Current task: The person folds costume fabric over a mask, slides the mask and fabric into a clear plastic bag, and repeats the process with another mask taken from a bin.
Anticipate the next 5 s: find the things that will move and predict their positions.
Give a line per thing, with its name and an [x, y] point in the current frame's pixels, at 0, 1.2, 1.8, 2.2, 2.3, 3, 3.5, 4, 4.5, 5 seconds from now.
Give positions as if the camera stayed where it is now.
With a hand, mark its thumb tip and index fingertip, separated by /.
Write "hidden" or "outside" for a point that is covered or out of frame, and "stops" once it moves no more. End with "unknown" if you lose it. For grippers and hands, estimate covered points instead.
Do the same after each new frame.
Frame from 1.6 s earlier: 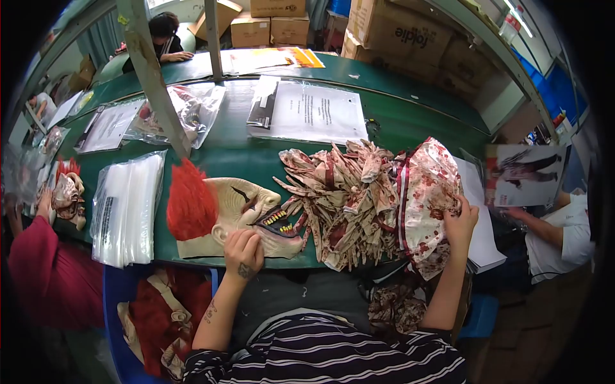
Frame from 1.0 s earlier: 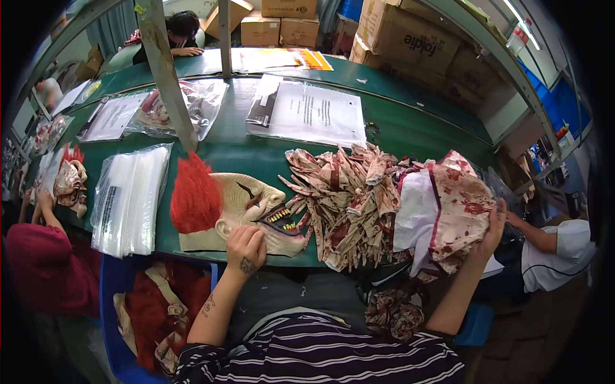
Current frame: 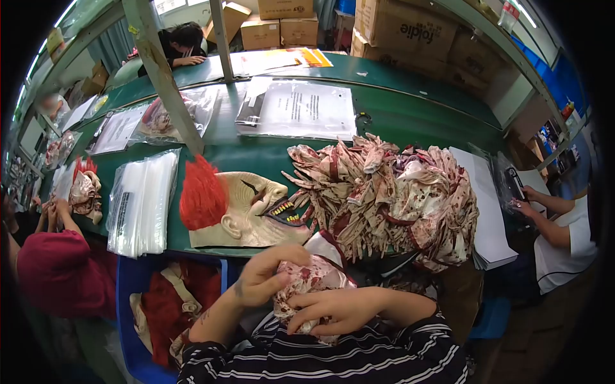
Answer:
blood-spattered white fabric with red trim: [312, 283] [268, 274] [261, 263] [289, 253] [292, 255] [291, 259] [276, 249] [271, 245] [274, 258] [257, 273]
left hand: [293, 268]/[299, 262] [273, 335]/[256, 321] [222, 293]/[219, 290] [264, 290]/[273, 270] [269, 300]/[281, 287] [239, 295]/[249, 285] [234, 272]/[233, 256] [271, 263]/[261, 250] [267, 277]/[254, 260] [255, 274]/[241, 266]
right hand: [317, 328]/[293, 328] [320, 300]/[321, 295] [321, 267]/[320, 263] [306, 272]/[306, 266] [306, 279]/[307, 272] [331, 270]/[335, 263] [321, 244]/[322, 237] [279, 258]/[280, 243] [283, 274]/[280, 238] [288, 272]/[272, 238]

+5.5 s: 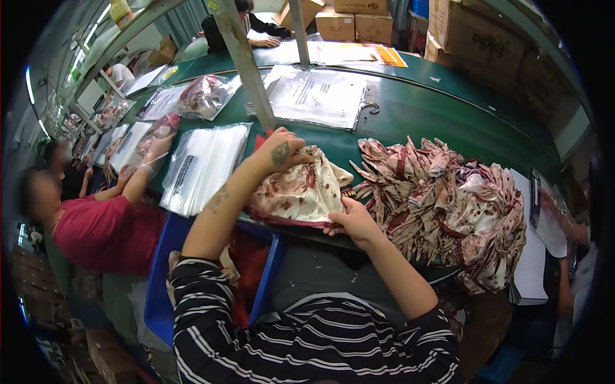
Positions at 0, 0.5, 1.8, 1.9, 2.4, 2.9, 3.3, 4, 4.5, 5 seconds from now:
blood-spattered costume gloves: hidden hidden [447, 190] [447, 190] [442, 164] [451, 178] [444, 188] [455, 154] [463, 138] [348, 183]
left hand: [309, 162]/[294, 158] [316, 169]/[313, 163] [350, 246]/[353, 243] [348, 243]/[350, 241] [336, 235]/[337, 233] [341, 232]/[343, 229] [355, 236]/[359, 233] [350, 240]/[354, 239] [353, 236]/[352, 204] [351, 238]/[347, 200]
right hand: [329, 219]/[326, 203] [337, 213]/[339, 201] [455, 208]/[459, 191] [454, 201]/[458, 183] [450, 173]/[447, 165] [460, 191]/[459, 186] [446, 209]/[447, 199] [486, 150]/[483, 145] [489, 110]/[481, 105] [362, 132]/[358, 125]

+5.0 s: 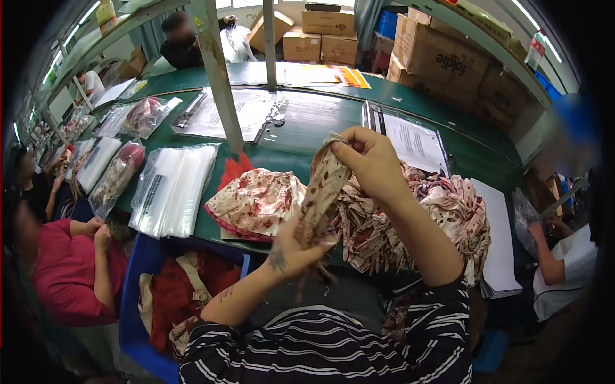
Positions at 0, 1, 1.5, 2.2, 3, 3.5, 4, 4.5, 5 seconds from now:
blood-spattered white fabric with red trim: [258, 203] [258, 203] [258, 203] [264, 212] [270, 206] [277, 216] [263, 203] [271, 205] [272, 206]
blood-spattered costume gloves: [320, 202] [277, 194] [277, 201] [268, 205] hidden hidden hidden hidden hidden
left hand: [325, 252]/[319, 217] [273, 180]/[265, 170] [276, 187]/[267, 185] [258, 186]/[254, 180] [300, 234]/[296, 210] [269, 223]/[271, 180] [227, 187]/[227, 171] [276, 220]/[272, 186] [277, 220]/[274, 186]
right hand: [334, 155]/[330, 148] [292, 185]/[293, 173] [275, 183]/[281, 168] [277, 187]/[283, 176] [282, 190]/[286, 171] [284, 187]/[287, 164] [294, 196]/[298, 184] [294, 211]/[301, 200] [286, 219]/[282, 200]

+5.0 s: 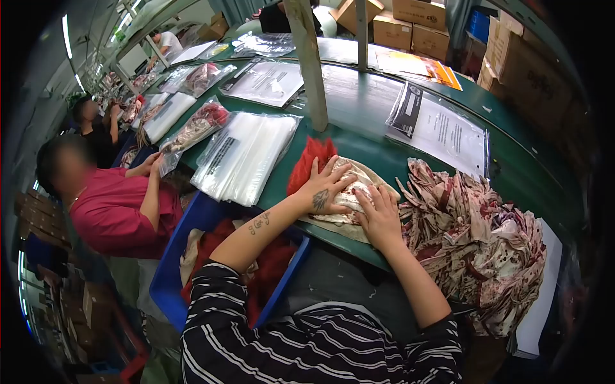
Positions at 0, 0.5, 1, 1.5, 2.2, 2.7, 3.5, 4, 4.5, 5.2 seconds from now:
clear plastic bag with printed warning: [244, 156] [244, 156] [244, 156] [241, 154] [229, 134] [300, 150] [318, 223] [324, 221] [320, 222] [324, 230]
left hand: [348, 211]/[353, 175] [345, 206]/[356, 177] [275, 174]/[273, 159] [265, 172]/[262, 168] [215, 104]/[216, 108] [308, 178]/[308, 179] [365, 261]/[359, 267] [368, 266]/[359, 272] [346, 264]/[339, 270] [338, 253]/[325, 261]
right hand: [358, 213]/[359, 192] [368, 219]/[369, 207] [403, 239]/[403, 235] unknown

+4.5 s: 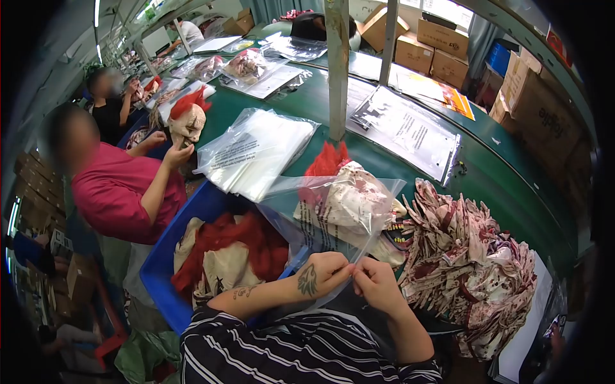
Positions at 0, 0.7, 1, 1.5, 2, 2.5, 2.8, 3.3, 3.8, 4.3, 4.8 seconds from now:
clear plastic bag with printed warning: [332, 226] [337, 236] [341, 231] [305, 216] [286, 251] [272, 251] [275, 253] [270, 261] [294, 260] [301, 235] [301, 236]
left hand: [350, 269]/[343, 274] [347, 256]/[334, 262] [347, 259]/[338, 262] [382, 282]/[380, 277] [361, 313]/[357, 310] [313, 275]/[309, 268] [248, 267]/[242, 273] [236, 285]/[244, 288] [241, 257]/[258, 244] [257, 236]/[274, 209] [268, 226]/[287, 195]
right hand: [355, 274]/[357, 282] [347, 279]/[349, 263] [334, 272]/[328, 256] [263, 228]/[251, 207] [237, 269]/[216, 248] [233, 274]/[220, 272] [209, 258]/[196, 251] [247, 272]/[239, 266] [332, 203]/[329, 193] [340, 204]/[368, 172] [340, 206]/[352, 195]

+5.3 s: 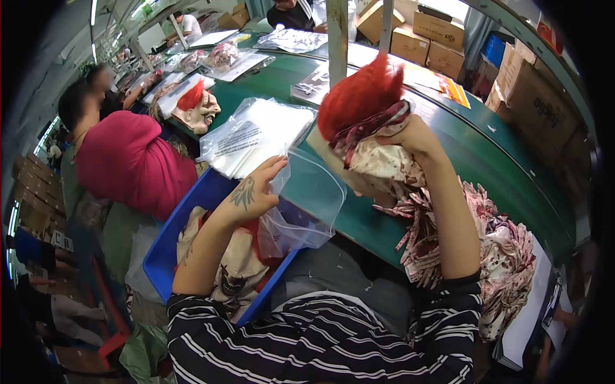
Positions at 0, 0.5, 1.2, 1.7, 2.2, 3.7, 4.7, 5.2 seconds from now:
clown mask with red hair: [363, 130] [363, 141] [347, 205] [322, 159] [343, 166] [324, 175] [338, 183] [342, 183]
blood-spattered white fabric with red trim: [382, 156] [396, 171] [366, 215] [337, 176] [348, 175] [335, 180] [352, 189] [361, 189]
clear plastic bag with printed warning: [303, 204] [302, 203] [296, 209] [323, 153] [342, 166] [334, 178] [353, 187] [351, 183]
left hand: [268, 198]/[290, 162] [284, 176]/[307, 143] [320, 182]/[370, 147] [379, 220]/[415, 190] [339, 215]/[346, 206] [386, 249]/[391, 232] [371, 156]/[375, 132] [368, 163]/[376, 150]
right hand: [378, 143]/[378, 132] [391, 166]/[381, 134] [348, 204]/[329, 183] [333, 168]/[320, 121] [341, 158]/[346, 148] [336, 157]/[341, 150] [359, 200]/[359, 177] [371, 249]/[371, 238]

